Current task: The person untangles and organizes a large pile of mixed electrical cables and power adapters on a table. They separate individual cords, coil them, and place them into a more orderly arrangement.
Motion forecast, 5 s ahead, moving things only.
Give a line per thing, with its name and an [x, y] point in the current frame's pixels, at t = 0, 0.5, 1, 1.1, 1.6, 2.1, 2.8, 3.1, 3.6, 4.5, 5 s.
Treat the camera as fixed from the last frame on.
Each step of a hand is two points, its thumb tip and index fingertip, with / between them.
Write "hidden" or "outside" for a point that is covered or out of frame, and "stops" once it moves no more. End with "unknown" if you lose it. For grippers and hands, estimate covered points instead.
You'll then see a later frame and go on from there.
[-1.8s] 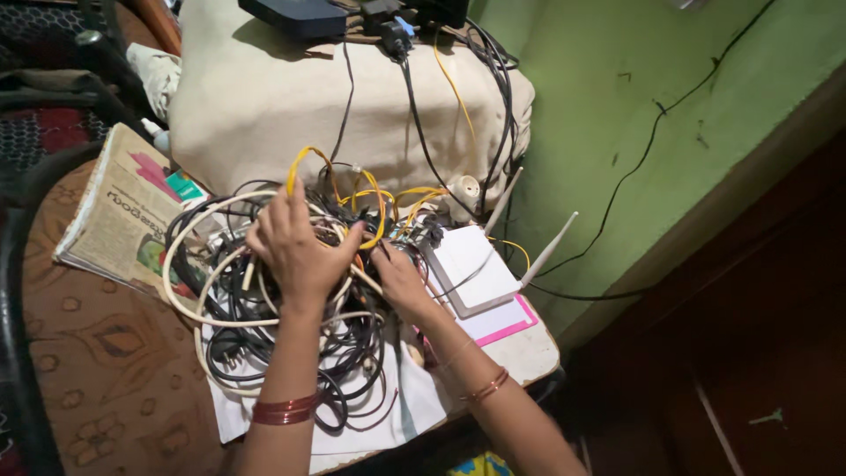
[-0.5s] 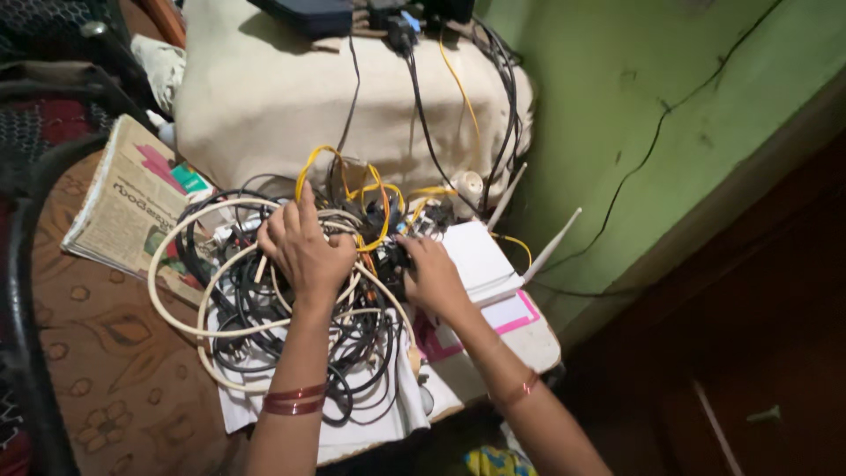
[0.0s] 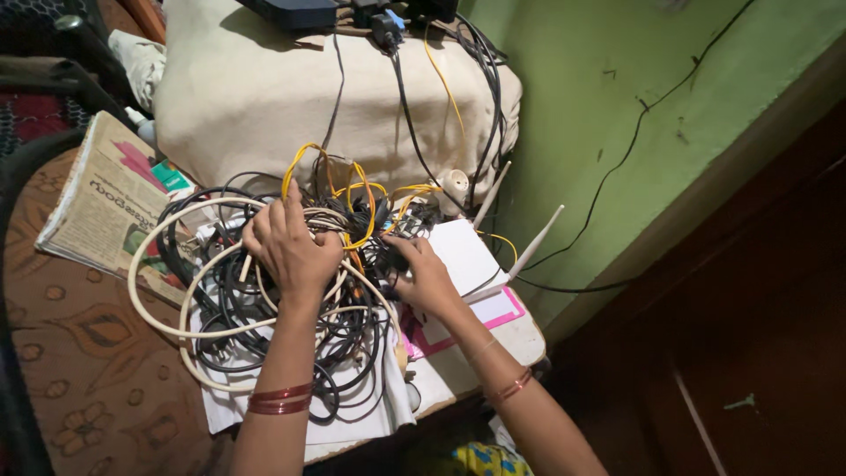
tangled pile of cables: [271, 288] [272, 290] [279, 291] [280, 293] [278, 296] [284, 292] [286, 291] [288, 293] [292, 295] stops
thick cream cable: [192, 264] [192, 268] [198, 275] [197, 277] [198, 275] [207, 271] [211, 272] [213, 272] [216, 273] [247, 282] [247, 282]
yellow and orange wire loop: [328, 189] [323, 191] [317, 188] [316, 188] [320, 193] [306, 183] [324, 193] [323, 195] [338, 190] [390, 209] [390, 209]
left hand: [321, 235]/[290, 183] [320, 234]/[291, 184] [320, 235]/[292, 185] [321, 234]/[292, 186] [321, 236]/[295, 188] [334, 220]/[295, 184] [331, 220]/[313, 190] [320, 215]/[313, 190] [389, 260]/[378, 233] [423, 258]/[414, 258] [421, 263]/[412, 258]
right hand: [392, 275]/[386, 239] [411, 238]/[401, 210] [378, 344]/[407, 333] [385, 380]/[403, 349] [383, 366]/[388, 337] [415, 187]/[410, 182] [356, 277]/[360, 263] [348, 291]/[358, 266] [428, 236]/[427, 233] [434, 263]/[440, 246] [428, 266]/[431, 253]

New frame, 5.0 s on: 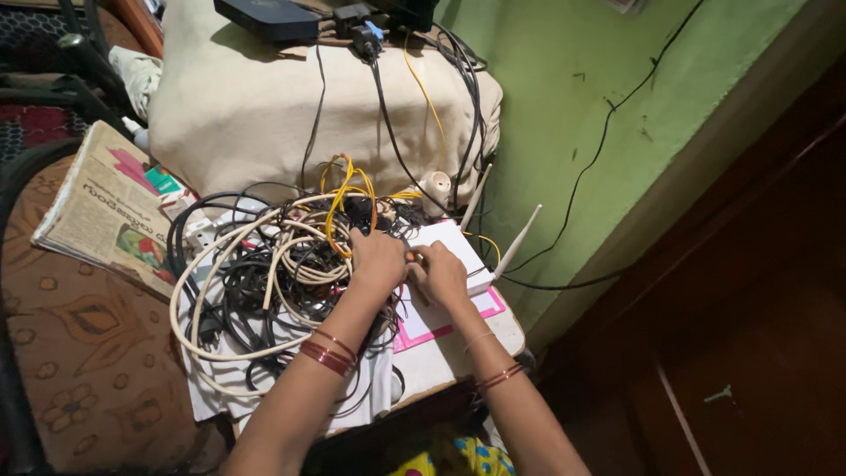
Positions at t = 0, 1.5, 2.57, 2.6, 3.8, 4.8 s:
tangled pile of cables: [284, 291] [279, 294] [277, 292] [277, 291] [292, 269] [287, 265]
thick cream cable: [235, 280] [235, 280] [221, 313] [221, 312] [308, 201] [284, 201]
yellow and orange wire loop: [349, 202] [349, 202] [290, 204] [289, 203] [355, 175] [355, 175]
left hand: [402, 263]/[394, 258] [392, 276]/[375, 266] [254, 221]/[255, 201] [251, 223]/[251, 202] [274, 230]/[265, 250] [211, 232]/[185, 209]
right hand: [409, 266]/[413, 253] [404, 271]/[413, 260] [305, 281]/[295, 232] [309, 275]/[295, 231] [329, 303]/[314, 282] [299, 297]/[298, 279]

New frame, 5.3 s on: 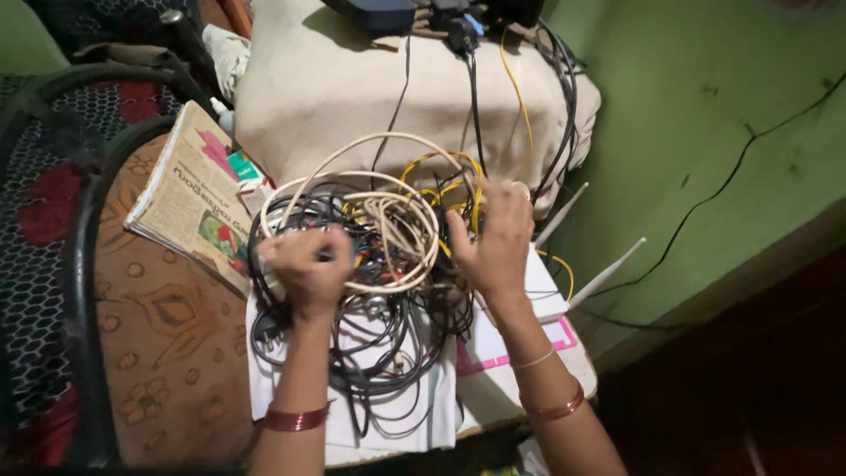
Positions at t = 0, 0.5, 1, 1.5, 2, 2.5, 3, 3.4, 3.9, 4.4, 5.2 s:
thick cream cable: [354, 214] [349, 221] [332, 228] [327, 230] [284, 196] [281, 220] [278, 235] [284, 236] [285, 241] [297, 244] [300, 244]
yellow and orange wire loop: [443, 185] [435, 194] [446, 203] [420, 184] [332, 77] [316, 198] [304, 199] [320, 194] [329, 195] [342, 198] [358, 207]
black power adapter with cord: hidden hidden hidden hidden hidden [477, 225] [458, 209] [395, 52] [365, 226] [377, 224] [410, 243]
left hand: [343, 224]/[338, 247] [422, 264]/[405, 244] [378, 245]/[356, 259] [356, 256]/[347, 213] [345, 263]/[302, 224] [369, 259]/[357, 226] [311, 240]/[329, 223] [340, 228]/[311, 206] [382, 251]/[339, 208] [385, 237]/[352, 210] [393, 227]/[408, 225]
right hand: [448, 225]/[466, 199] [436, 268]/[433, 243] [463, 225]/[459, 199] [407, 194]/[419, 176] [306, 119]/[315, 104] [341, 293]/[324, 272] [443, 215]/[450, 197] [417, 35]/[419, 33] [360, 220]/[357, 190] [417, 288]/[400, 278] [443, 208]/[463, 228]

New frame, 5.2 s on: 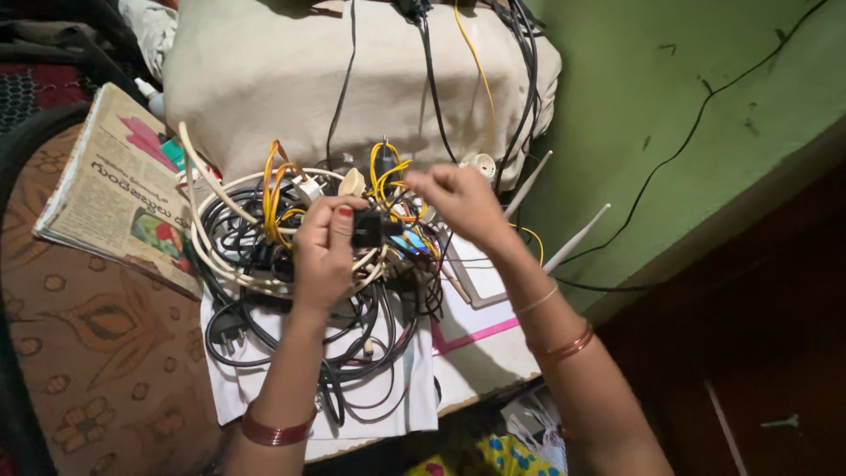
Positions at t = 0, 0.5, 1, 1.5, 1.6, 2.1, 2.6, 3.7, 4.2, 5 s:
tangled pile of cables: [307, 278] [307, 278] [307, 278] [307, 278] [307, 278] [307, 278] [307, 278] [307, 278] [327, 277] [333, 274]
black power adapter with cord: [368, 227] [353, 232] [347, 240] [356, 58] [407, 194] [340, 141] [331, 169] [347, 199] [370, 204] [356, 205]
coiled yellow cable: [394, 182] [394, 182] [394, 182] [394, 182] [394, 182] [394, 182] [394, 182] [394, 182] [394, 182] [418, 179]
left hand: [351, 211]/[367, 208] [333, 214]/[354, 210] [346, 240]/[354, 226] [344, 73]/[346, 92] [387, 136]/[387, 134] [309, 100]/[321, 111] [312, 145]/[309, 133] [335, 222]/[340, 176] [344, 203]/[353, 176] [342, 190]/[283, 163]
right hand: [403, 187]/[426, 206] [388, 265]/[393, 276] [347, 244]/[360, 232] [435, 119]/[414, 120] [421, 72]/[397, 63] [365, 174]/[358, 181] [347, 179]/[358, 177] [345, 227]/[348, 224] [352, 248]/[355, 236] [374, 211]/[385, 182]

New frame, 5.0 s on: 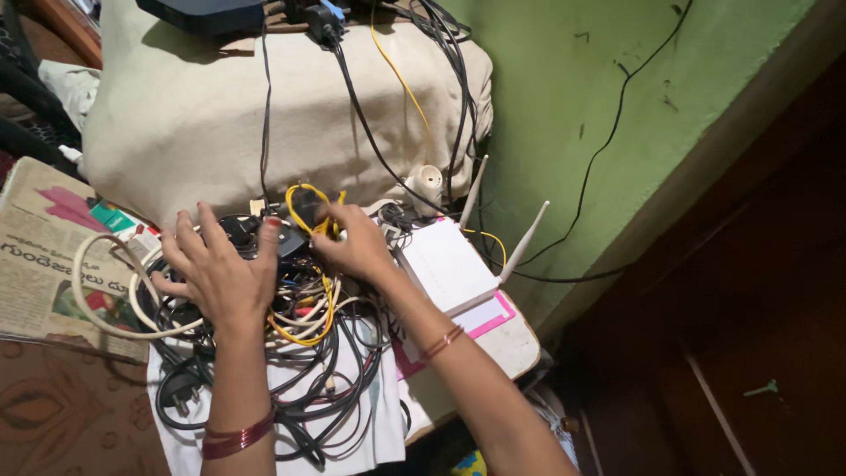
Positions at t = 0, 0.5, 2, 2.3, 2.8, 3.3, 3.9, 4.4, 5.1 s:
tangled pile of cables: [271, 315] [266, 322] [254, 318] [254, 311] [254, 321] [246, 324] stops
thick cream cable: [139, 284] [139, 284] [122, 293] [122, 295] [123, 303] [105, 308] [119, 294] stops
yellow and orange wire loop: [297, 317] [297, 317] [244, 241] [238, 235] [237, 238] [210, 238] [228, 228] [224, 228] [214, 224]
coiled yellow cable: [315, 212] [315, 232] [205, 255] [192, 256] [201, 259] [183, 253] hidden hidden hidden
black power adapter with thin wire: hidden hidden [314, 215] [313, 214] [319, 132] [255, 224] [247, 253] stops
small black coiled cable: hidden hidden hidden hidden hidden hidden [340, 243] [337, 238] [258, 249]
left hand: [271, 224]/[203, 207] [290, 247]/[296, 225] [242, 243]/[232, 242] [231, 239]/[222, 246] [242, 246]/[231, 248] [196, 245]/[97, 248] [269, 249]/[254, 235] [256, 253]/[248, 237] [265, 247]/[236, 210]
right hand: [313, 238]/[321, 207] [286, 278]/[288, 275] [308, 241]/[299, 210] [332, 227]/[325, 192] [322, 163]/[332, 131] [261, 241]/[266, 215] [320, 233]/[309, 211] [330, 240]/[333, 227] [265, 239]/[261, 227]

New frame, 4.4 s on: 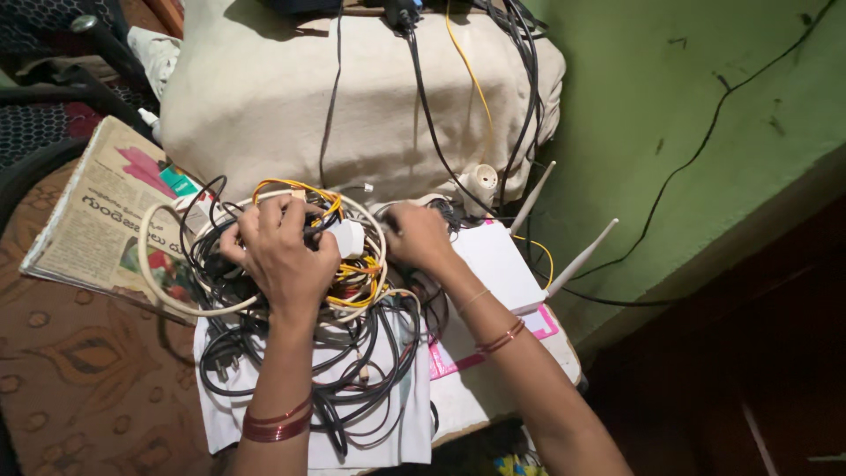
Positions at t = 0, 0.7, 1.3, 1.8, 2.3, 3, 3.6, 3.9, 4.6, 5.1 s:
yellow and orange wire loop: [301, 202] [295, 197] [300, 198] [299, 196] [290, 193] [288, 194] [283, 190] [293, 193] [299, 194] [288, 190]
small black coiled cable: [393, 225] [323, 227] [323, 235] [319, 233] [324, 238] hidden hidden hidden hidden hidden
bundled black cable: [446, 212] [446, 212] [441, 214] [433, 144] [369, 101] [319, 223] [325, 222] [313, 226] [311, 225] [290, 227]
short folded dark cable: hidden hidden hidden hidden hidden hidden [341, 214] [351, 165] [426, 208] [427, 213]
left hand: [320, 230]/[315, 214] [328, 225]/[308, 185] [337, 223]/[320, 224] [330, 227]/[317, 226] [342, 234]/[310, 207] [340, 223]/[307, 197] [327, 231]/[311, 198] [319, 229]/[305, 201] [317, 229]/[310, 210] [310, 229]/[288, 200]
right hand: [385, 226]/[389, 214] [329, 218]/[326, 205] [421, 233]/[438, 215] [435, 174]/[426, 160] [363, 141]/[371, 95] [430, 215]/[415, 202] [333, 225]/[331, 188] [386, 180]/[378, 172] [448, 216]/[447, 207] [344, 241]/[334, 205]

